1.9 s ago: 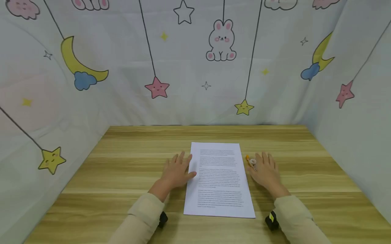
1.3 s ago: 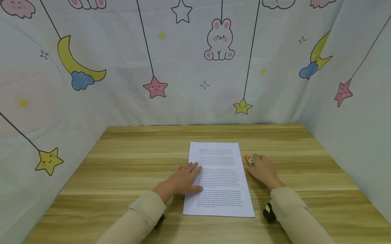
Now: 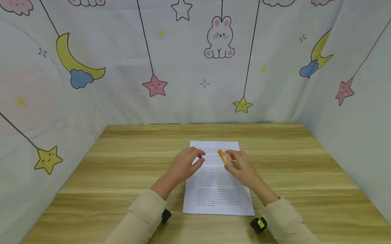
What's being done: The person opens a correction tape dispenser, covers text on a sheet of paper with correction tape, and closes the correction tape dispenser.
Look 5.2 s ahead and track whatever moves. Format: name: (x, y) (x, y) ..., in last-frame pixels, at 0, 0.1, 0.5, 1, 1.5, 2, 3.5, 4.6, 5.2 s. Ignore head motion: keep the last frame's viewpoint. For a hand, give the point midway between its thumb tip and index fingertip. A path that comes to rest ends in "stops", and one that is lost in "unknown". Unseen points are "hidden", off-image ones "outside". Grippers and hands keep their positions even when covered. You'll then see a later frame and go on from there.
orange and clear correction tape dispenser: (227, 159) (225, 159) (220, 162) (219, 163) (218, 163) (219, 164) (234, 162) (209, 148) (204, 147)
left hand: (201, 158) (202, 156) (205, 156) (205, 159) (205, 161) (209, 167) (211, 174) (213, 179) unknown
right hand: (222, 158) (219, 159) (215, 161) (213, 162) (213, 163) (213, 163) (227, 158) (207, 145) (201, 145)

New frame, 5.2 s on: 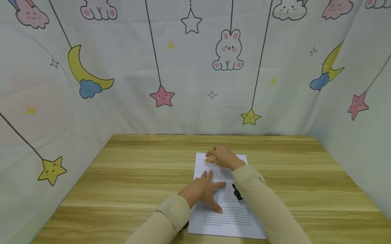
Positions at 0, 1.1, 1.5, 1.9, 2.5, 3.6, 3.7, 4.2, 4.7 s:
orange and clear correction tape dispenser: (211, 159) (209, 160) (209, 159) (210, 159) (213, 159) (216, 159) (217, 159) (219, 160) (220, 160)
right hand: (208, 156) (203, 159) (203, 159) (204, 159) (207, 159) (211, 159) (212, 159) (214, 159) (216, 159)

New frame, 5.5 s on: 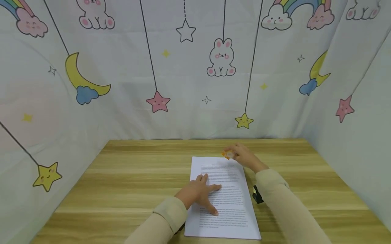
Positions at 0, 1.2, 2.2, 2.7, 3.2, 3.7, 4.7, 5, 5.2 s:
orange and clear correction tape dispenser: (229, 155) (229, 163) (228, 163) (228, 164) (228, 165) (229, 165) (233, 165) stops
right hand: (226, 153) (226, 161) (224, 161) (223, 163) (223, 164) (224, 164) (228, 163) stops

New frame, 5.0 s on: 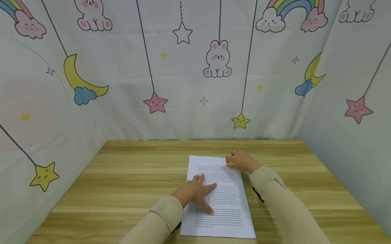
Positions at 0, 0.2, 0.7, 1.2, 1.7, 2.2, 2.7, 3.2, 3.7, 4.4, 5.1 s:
orange and clear correction tape dispenser: (231, 164) (232, 164) (235, 164) (235, 164) (239, 160) (236, 159) (231, 161) (221, 162) (216, 162) stops
right hand: (226, 163) (227, 163) (230, 163) (231, 163) (235, 157) (232, 156) (227, 160) (219, 160) (212, 160) stops

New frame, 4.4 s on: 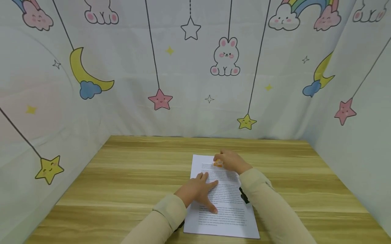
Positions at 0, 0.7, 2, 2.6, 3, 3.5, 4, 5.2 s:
orange and clear correction tape dispenser: (219, 163) (218, 163) (218, 163) (219, 163) (220, 163) (222, 163) (224, 163) (229, 164)
right hand: (215, 160) (214, 161) (212, 163) (215, 162) (216, 162) (217, 162) (220, 162) (225, 163)

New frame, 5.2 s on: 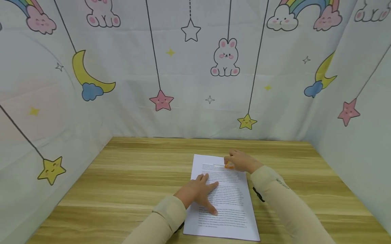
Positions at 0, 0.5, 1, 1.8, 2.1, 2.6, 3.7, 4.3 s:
orange and clear correction tape dispenser: (229, 165) (236, 156) (237, 161) (221, 165) (212, 165) (208, 166) stops
right hand: (225, 164) (233, 156) (234, 160) (219, 164) (210, 163) (204, 163) (201, 165) (201, 165)

